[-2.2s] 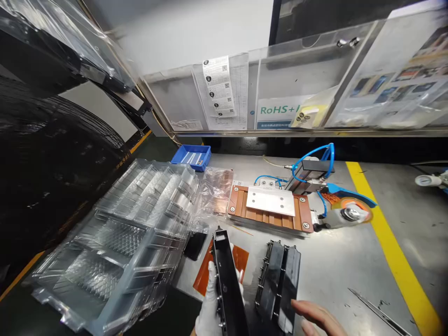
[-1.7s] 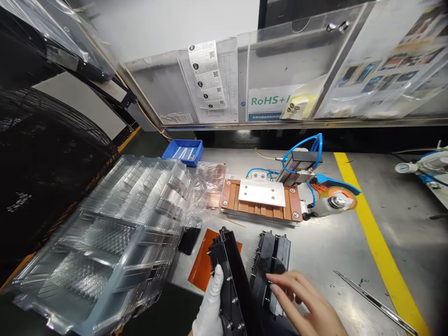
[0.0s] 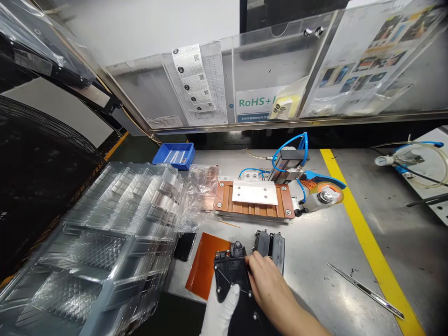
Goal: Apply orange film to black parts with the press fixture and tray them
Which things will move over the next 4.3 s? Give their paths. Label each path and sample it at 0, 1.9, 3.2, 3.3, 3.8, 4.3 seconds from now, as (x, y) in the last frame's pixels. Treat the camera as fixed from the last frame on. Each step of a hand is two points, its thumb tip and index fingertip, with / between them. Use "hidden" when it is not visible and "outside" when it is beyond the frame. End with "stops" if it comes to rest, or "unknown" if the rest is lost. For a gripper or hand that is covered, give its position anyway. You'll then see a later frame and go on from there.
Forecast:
black plastic housing part: (237, 289) (228, 311) (246, 287) stops
left hand: (235, 280)/(228, 260) (227, 298)/(232, 300) (236, 295)/(251, 295) (239, 298)/(257, 300) (249, 304)/(262, 303) (260, 301)/(278, 302)
right hand: (251, 263)/(245, 269) (250, 259)/(246, 248) (286, 304)/(277, 281) (288, 303)/(276, 280) (291, 309)/(272, 282) (286, 310)/(270, 283)

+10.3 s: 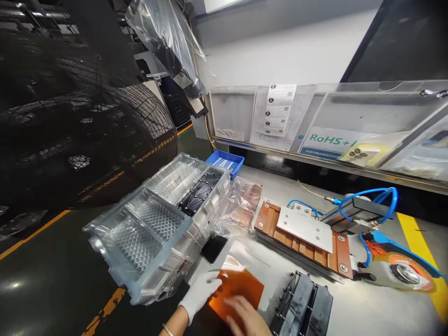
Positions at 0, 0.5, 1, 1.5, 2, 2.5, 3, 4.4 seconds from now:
backing sheet of orange films: (237, 293) (260, 315) (272, 302) (243, 287) (258, 265) stops
orange film strip: hidden hidden (307, 285) (415, 293) (365, 315) (337, 251) (311, 223) (314, 220)
left hand: (224, 281)/(226, 283) (259, 287)/(257, 292) (266, 287)/(258, 299) (232, 261)/(224, 272) (312, 288)/(312, 295) (294, 232)/(286, 238) unknown
right hand: (230, 318)/(222, 302) (262, 289)/(257, 286) (308, 276)/(295, 275) outside/(427, 295) (320, 281)/(321, 289) (369, 268)/(356, 283) (331, 227)/(339, 241) (369, 266)/(360, 263)

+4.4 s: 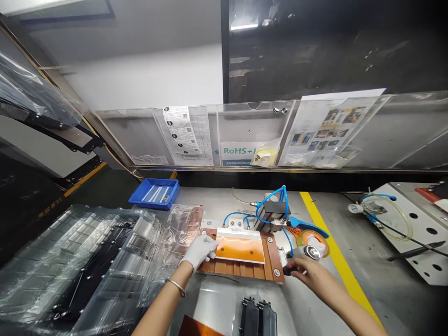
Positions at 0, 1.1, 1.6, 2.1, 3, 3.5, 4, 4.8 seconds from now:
black plastic housing part: (249, 317) (236, 314) (241, 261) (240, 249) (240, 248) (243, 292) outside outside
orange film strip: (240, 248) (247, 258) (247, 258) hidden hidden hidden hidden hidden
left hand: (219, 239)/(215, 246) (227, 319)/(221, 293) (238, 282)/(231, 274) (245, 274)/(243, 263) (206, 250)/(206, 243) (211, 284)/(210, 281) unknown

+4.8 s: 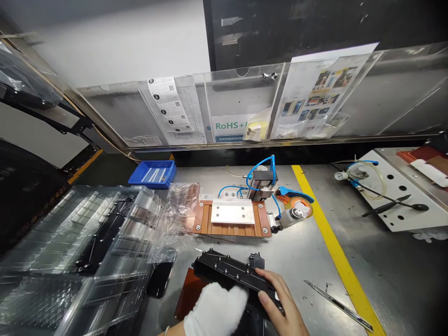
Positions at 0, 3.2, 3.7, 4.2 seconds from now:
black plastic housing part: (237, 283) (66, 238) (75, 234) (75, 234)
backing sheet of orange films: (190, 294) (190, 294) (190, 294) (196, 313)
left hand: (237, 300)/(244, 291) (52, 227)/(55, 223) unknown

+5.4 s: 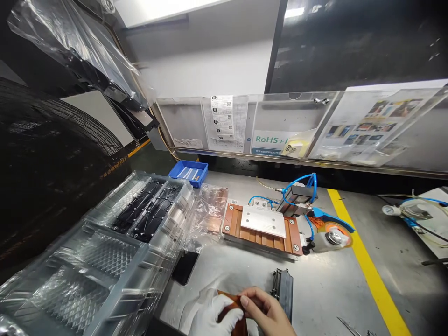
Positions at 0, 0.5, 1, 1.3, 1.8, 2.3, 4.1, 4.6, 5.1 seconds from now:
black plastic housing part: (283, 291) (283, 291) (283, 291) (283, 291) (283, 291) (283, 291) (269, 257) (263, 230) (265, 220)
backing sheet of orange films: (231, 315) (224, 305) (219, 298) hidden hidden hidden hidden hidden hidden
orange film strip: (242, 308) (291, 274) (296, 269) (280, 283) (275, 240) (266, 217) (269, 216) (269, 216) hidden
right hand: (242, 299)/(236, 303) (326, 268)/(321, 263) (299, 258)/(299, 265) (265, 267)/(267, 273) (302, 242)/(300, 258) unknown

